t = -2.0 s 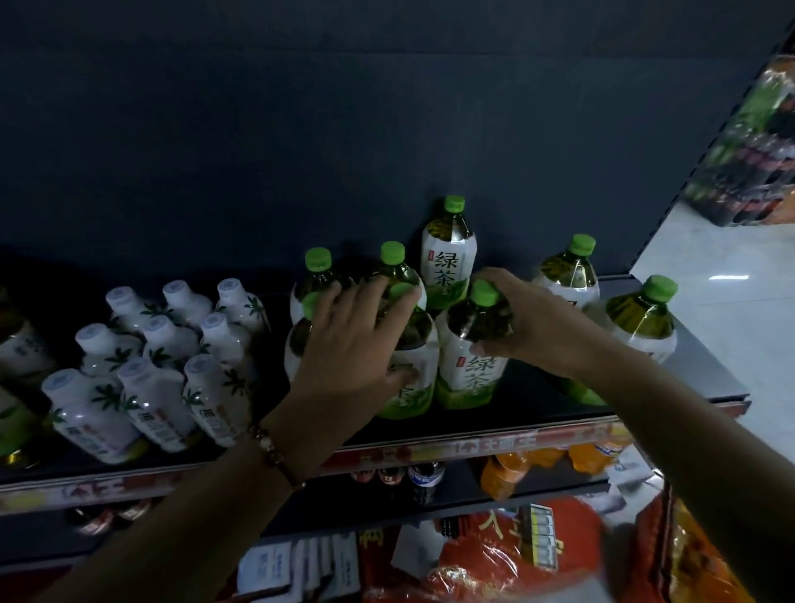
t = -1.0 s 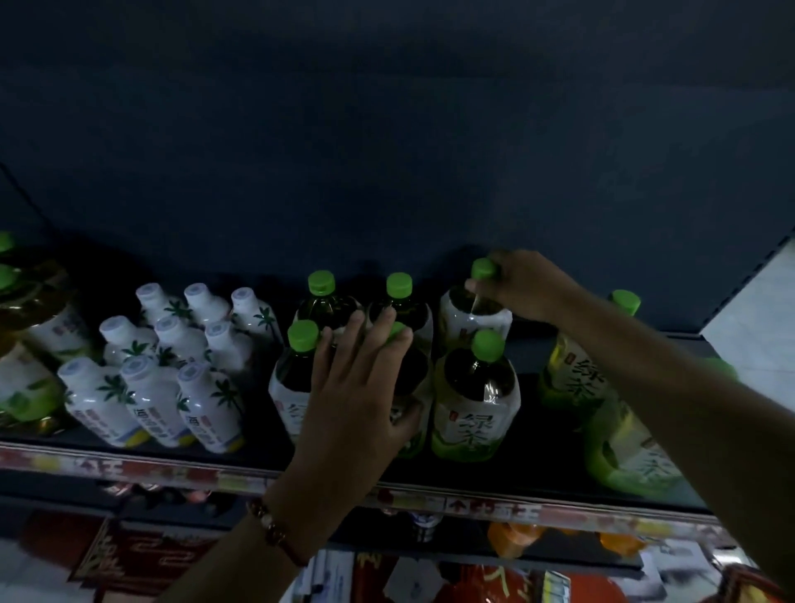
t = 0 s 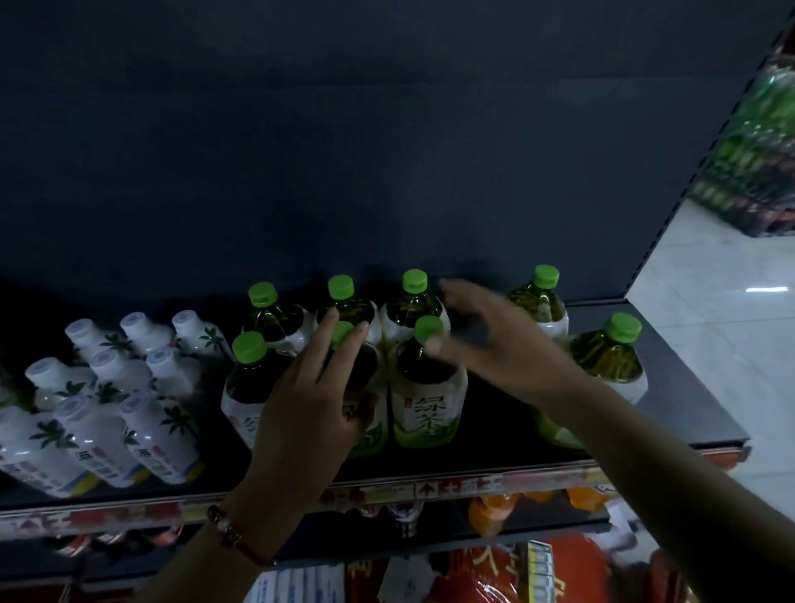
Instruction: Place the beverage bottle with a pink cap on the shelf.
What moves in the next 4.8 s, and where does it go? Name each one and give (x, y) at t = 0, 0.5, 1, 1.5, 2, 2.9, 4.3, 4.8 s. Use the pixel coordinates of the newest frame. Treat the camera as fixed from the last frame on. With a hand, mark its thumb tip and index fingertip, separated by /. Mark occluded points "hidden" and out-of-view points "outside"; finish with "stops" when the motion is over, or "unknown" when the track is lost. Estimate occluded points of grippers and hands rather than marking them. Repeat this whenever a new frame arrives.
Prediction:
green tea bottle with green cap: (538, 311) (506, 318) (393, 250) (285, 281) (278, 280) (290, 281) stops
green tea bottle with green cap: (601, 373) (601, 373) (601, 373) (601, 373) (588, 380) (569, 391) (375, 274) (352, 271)
left hand: (373, 402)/(360, 324) (333, 370)/(303, 312) (289, 367)/(247, 302) (285, 394)/(232, 319) (288, 423)/(230, 325) (410, 387)/(409, 308) (352, 382)/(320, 316) (316, 401)/(273, 328)
right hand: (429, 345)/(436, 283) (507, 261)/(509, 263) (380, 212)/(387, 211) (269, 266)/(289, 257) (278, 266)/(289, 253) (560, 322)/(587, 272) (363, 259)/(382, 257) (384, 246)/(383, 242)

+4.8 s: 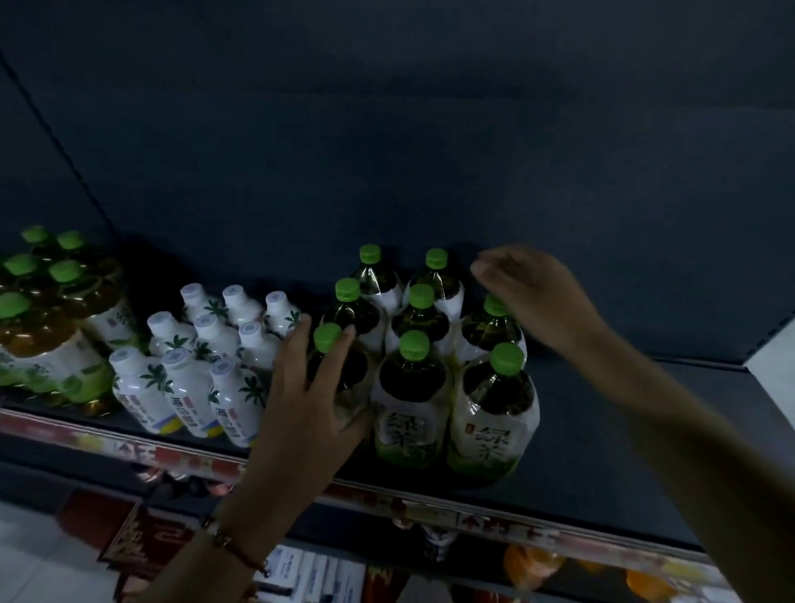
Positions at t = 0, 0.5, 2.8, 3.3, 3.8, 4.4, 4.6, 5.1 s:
orange Dayao soda bottle: (532, 564) (532, 564) hidden hidden (522, 495) (525, 504) (522, 506) (520, 510)
orange Dayao soda bottle: hidden hidden (611, 530) (611, 530) (611, 530) (616, 565) (603, 566) (603, 566)
left hand: (379, 405)/(353, 325) (357, 423)/(346, 341) unknown
right hand: (476, 264)/(475, 260) (401, 411)/(438, 353) unknown

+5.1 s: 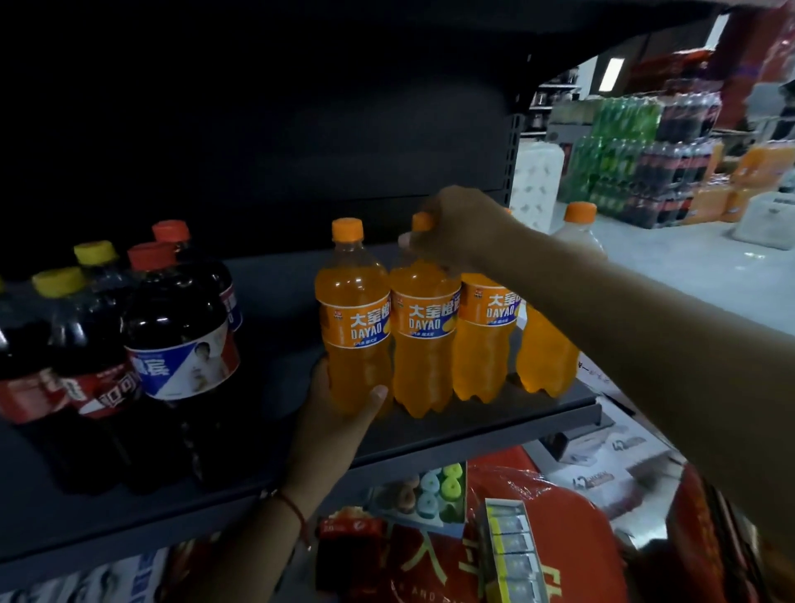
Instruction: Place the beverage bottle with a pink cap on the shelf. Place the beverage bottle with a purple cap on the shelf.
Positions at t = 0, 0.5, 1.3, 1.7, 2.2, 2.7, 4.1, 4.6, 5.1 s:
orange Dayao soda bottle: (354, 317) (353, 318) (362, 320) (375, 324) (344, 342) stops
orange Dayao soda bottle: (424, 317) (423, 314) (432, 316) (438, 320) (227, 392) stops
orange Dayao soda bottle: (484, 317) (492, 310) (477, 299) stops
dark Dayao soda bottle with red cap: (186, 363) (186, 363) (186, 363) (186, 363) (186, 363) (202, 363) (241, 372) (241, 372) (257, 356)
dark Dayao soda bottle with red cap: (209, 292) (209, 292) (209, 292) (209, 292) (209, 292) (209, 292) (202, 325) (190, 359) (222, 344)
left hand: (386, 388)/(356, 352) (385, 389)/(357, 354) (393, 395)/(362, 355) (403, 401)/(369, 355) (105, 440)/(55, 401) (167, 453)/(145, 425) (126, 467)/(90, 458) (96, 487)/(57, 490) (238, 414)/(207, 372)
right hand: (399, 236)/(423, 231) (476, 227)/(495, 236) (409, 238)/(437, 240) (419, 240)/(455, 236) (133, 301)/(209, 236) (138, 305)/(160, 259) (144, 262)/(177, 234) (123, 276)/(177, 274) (277, 324)/(259, 218)

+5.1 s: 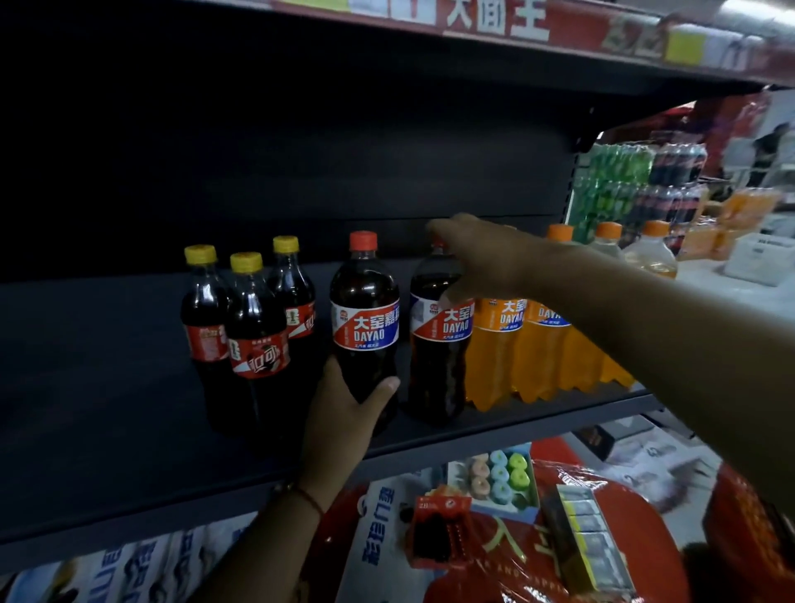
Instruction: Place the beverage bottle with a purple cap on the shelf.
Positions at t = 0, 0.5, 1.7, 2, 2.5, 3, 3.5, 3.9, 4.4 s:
dark Dayao soda bottle with red cap: (441, 323) (438, 327) (410, 348) (410, 348) (410, 348) (410, 348) (410, 348) (410, 348) hidden
dark Dayao soda bottle with red cap: (364, 327) (376, 329) (380, 341) stops
small cola bottle with yellow cap: (209, 338) (209, 338) (211, 350) (184, 357) (175, 357) (193, 358) (186, 361) (193, 362) (193, 362)
small cola bottle with yellow cap: (257, 352) (257, 352) (314, 348) (313, 349) (313, 349) (313, 349) (312, 348) (309, 346) (260, 357)
small cola bottle with yellow cap: (294, 317) (294, 317) (294, 317) (281, 319) (237, 350) (236, 360) (254, 354) stops
left hand: (397, 379)/(359, 348) (397, 383)/(356, 334) (248, 412)/(221, 383) (213, 419)/(182, 388) (200, 421)/(170, 384) (222, 427)/(205, 385) (268, 438)/(141, 373) (274, 433)/(150, 373) outside
right hand: (444, 303)/(426, 223) (425, 297)/(421, 214) (270, 274)/(304, 263) (266, 272)/(270, 261) (185, 277)/(231, 271) (203, 293)/(228, 282) (302, 330)/(283, 265) (302, 328)/(283, 265) outside

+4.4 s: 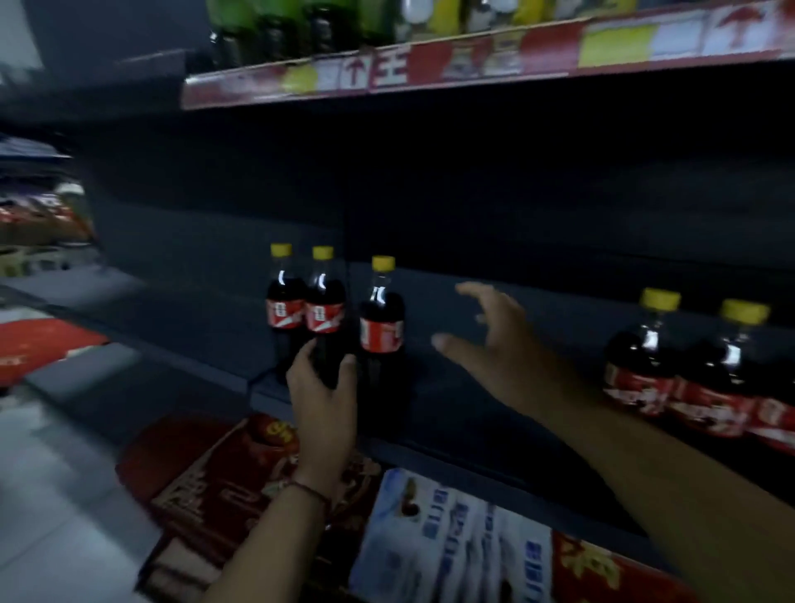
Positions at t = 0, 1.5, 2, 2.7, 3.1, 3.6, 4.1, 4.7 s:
small cola bottle with yellow cap: (383, 333) (573, 383) (572, 380) (571, 378) (568, 384) stops
small cola bottle with yellow cap: (325, 315) (516, 362) stops
small cola bottle with yellow cap: (286, 311) (286, 311) (286, 311) (286, 311) (288, 312) (336, 316) (457, 351) (467, 352)
left hand: (352, 354)/(318, 343) (532, 427)/(510, 394) (514, 433)/(502, 398) (516, 430)/(506, 387) (320, 334)/(270, 318) (364, 356)/(346, 347) (465, 407)/(457, 378) (479, 357)/(485, 251)
right hand: (433, 332)/(452, 283) (558, 331)/(559, 305) (556, 328)/(555, 301) (545, 320)/(549, 263) (491, 329)/(504, 298) (486, 321)/(501, 292) (498, 330)/(496, 267) (557, 325)/(554, 241)

